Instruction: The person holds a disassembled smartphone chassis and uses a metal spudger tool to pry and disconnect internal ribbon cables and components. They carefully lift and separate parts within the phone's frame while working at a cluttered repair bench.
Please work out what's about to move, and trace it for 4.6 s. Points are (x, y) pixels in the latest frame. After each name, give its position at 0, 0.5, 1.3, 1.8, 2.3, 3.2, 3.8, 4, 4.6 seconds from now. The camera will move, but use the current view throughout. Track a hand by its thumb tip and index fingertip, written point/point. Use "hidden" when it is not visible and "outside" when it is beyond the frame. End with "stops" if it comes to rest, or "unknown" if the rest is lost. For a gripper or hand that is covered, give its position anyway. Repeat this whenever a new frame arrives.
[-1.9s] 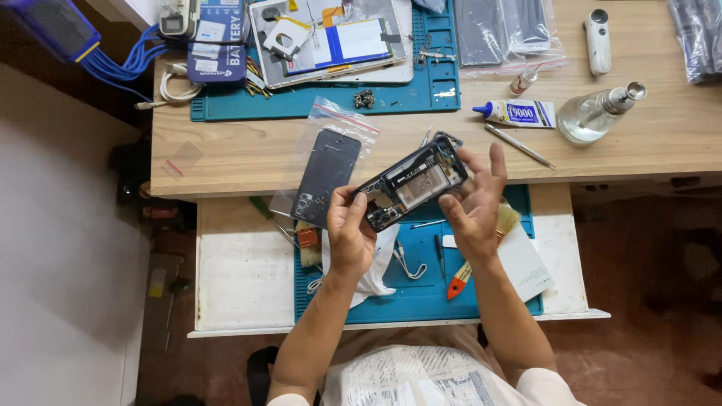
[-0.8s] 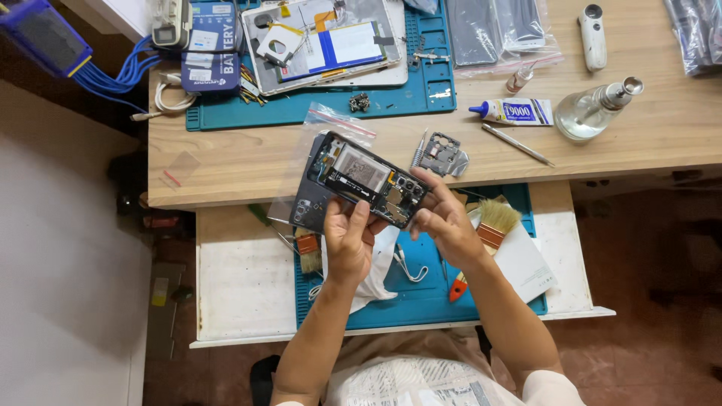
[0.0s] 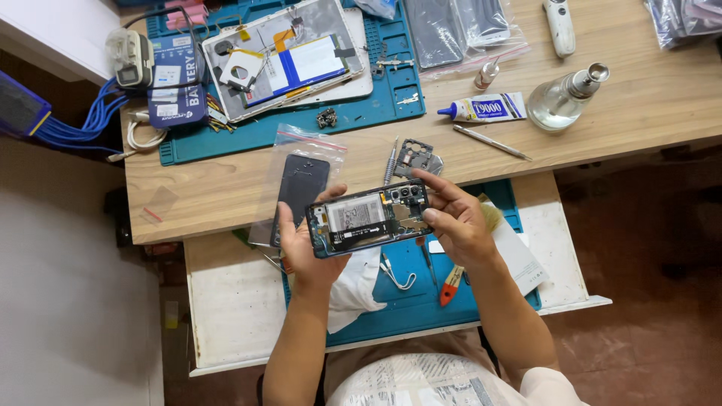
disassembled smartphone chassis: (369, 219) (375, 186) (361, 199) (354, 201) (354, 199) (351, 202) (351, 202) (351, 202) (357, 209)
left hand: (280, 203)/(342, 184) (387, 212)/(396, 200) (380, 225)/(381, 210) (380, 226)/(373, 207) (380, 223)/(374, 203) (381, 224)/(371, 206) (382, 228)/(372, 210) (382, 230)/(368, 211) (389, 235)/(375, 224)
right hand: (428, 212)/(418, 171) (424, 203)/(429, 156) (413, 210)/(418, 166) (387, 226)/(386, 205) (389, 221)/(384, 210) (384, 222)/(379, 213) (383, 225)/(380, 210) (385, 228)/(394, 194) (392, 222)/(403, 165)

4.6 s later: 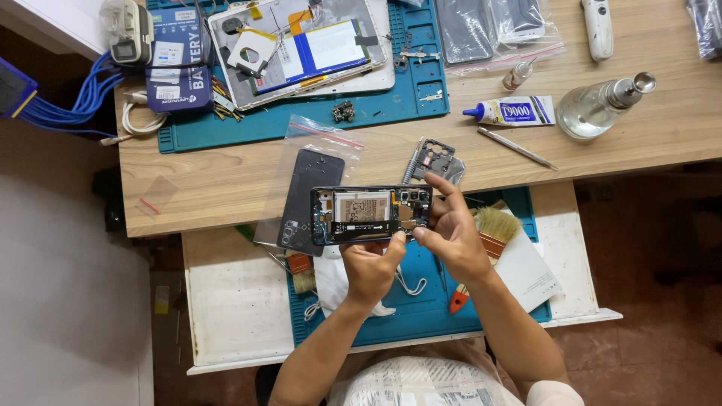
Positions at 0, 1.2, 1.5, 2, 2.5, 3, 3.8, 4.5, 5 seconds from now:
disassembled smartphone chassis: (371, 214) (379, 218) (380, 219) (382, 217) (385, 218) (380, 213) (365, 205) (359, 208) (389, 219)
left hand: (402, 242)/(388, 229) (414, 235)/(401, 217) (414, 237)/(400, 220) (420, 239)/(408, 222) (421, 237)/(411, 222) (411, 239)/(401, 221) (397, 225)/(391, 204) (401, 225)/(381, 200) (387, 240)/(402, 223)
right hand: (411, 232)/(425, 171) (411, 235)/(428, 168) (412, 233)/(432, 166) (418, 232)/(437, 160) (419, 231)/(439, 159) (422, 231)/(443, 157) (416, 225)/(413, 218) (412, 225)/(412, 218) (444, 220)/(453, 192)

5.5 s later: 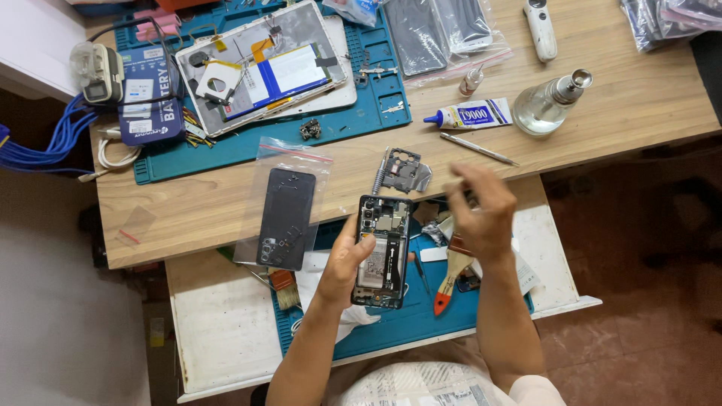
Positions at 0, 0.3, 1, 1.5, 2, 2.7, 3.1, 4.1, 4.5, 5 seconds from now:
disassembled smartphone chassis: (382, 251) (372, 250) (354, 259) (352, 256) (353, 257) (354, 257) (350, 257) (360, 264) (363, 265) (370, 266)
silver metal spudger tool: (479, 150) (476, 153) (421, 232) (408, 242) (408, 244) (407, 244) (406, 246) (397, 226) (405, 224) (409, 219)
left hand: (382, 244)/(391, 208) (373, 236)/(365, 205) (346, 224)/(326, 210) (327, 225)/(332, 209) (350, 225)/(332, 213) (350, 225)/(334, 216) (348, 220)/(331, 214) (365, 233)/(345, 232) (370, 237)/(351, 234) (370, 237)/(356, 233)
right hand: (447, 183)/(447, 166) (491, 165)/(489, 151) (391, 230)/(401, 225) (382, 232)/(390, 228) (380, 235)/(386, 229) (378, 235)/(385, 231) (374, 237)/(383, 233) (374, 239)/(367, 232) (381, 236)/(375, 236) (388, 232)/(383, 233)

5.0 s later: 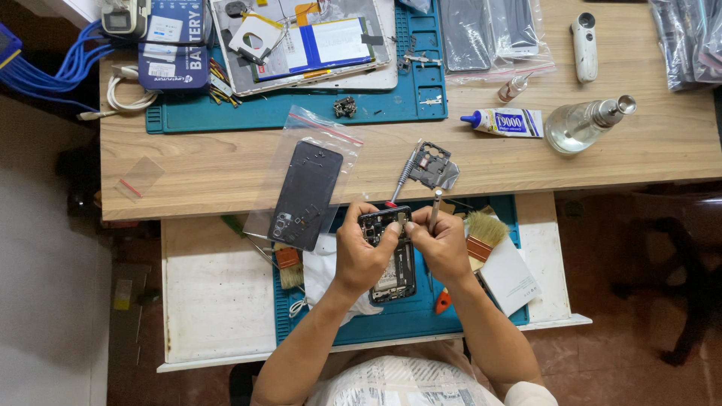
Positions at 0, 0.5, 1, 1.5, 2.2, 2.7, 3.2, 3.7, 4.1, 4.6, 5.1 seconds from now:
disassembled smartphone chassis: (388, 255) (389, 256) (391, 254) (389, 257) (388, 254) (387, 254) (391, 253) (397, 263) (408, 269) (404, 265) (403, 262)
silver metal spudger tool: (433, 214) (432, 214) (431, 213) (431, 215) (434, 214) (433, 213) (428, 221) (423, 223) (431, 224) (472, 214) (453, 224)
left hand: (396, 226)/(381, 219) (396, 228)/(383, 223) (397, 226)/(382, 222) (392, 221)/(378, 216) (399, 227)/(383, 222) (397, 227)/(382, 223) (394, 231)/(398, 213) (399, 236)/(397, 229) (398, 232)/(398, 224) (387, 227)/(386, 216) (389, 225)/(388, 216)
right hand: (410, 223)/(403, 224) (409, 224)/(403, 225) (409, 223)/(403, 224) (406, 223)/(400, 223) (409, 228)/(404, 225) (408, 227)/(403, 224) (404, 236)/(400, 230) (402, 238)/(396, 235) (407, 235)/(398, 231) (441, 219)/(431, 216) (417, 227)/(419, 217)

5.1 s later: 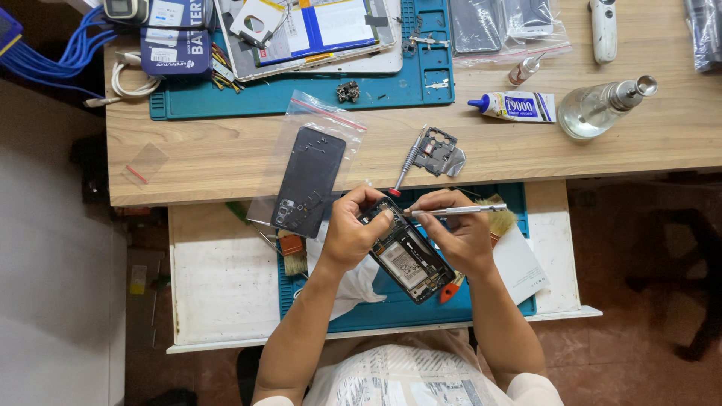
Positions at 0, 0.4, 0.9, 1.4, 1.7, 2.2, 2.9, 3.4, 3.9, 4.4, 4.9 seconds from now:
silver metal spudger tool: (456, 211) (454, 215) (454, 206) (454, 206) (454, 204) (455, 206) (454, 218) (454, 221) stops
right hand: (419, 214)/(421, 204) (416, 218)/(420, 210) (423, 214)/(422, 207) (421, 216)/(423, 210) (422, 217)/(423, 209) (422, 216)/(423, 208) (415, 223)/(417, 214) (412, 222)/(414, 217) stops

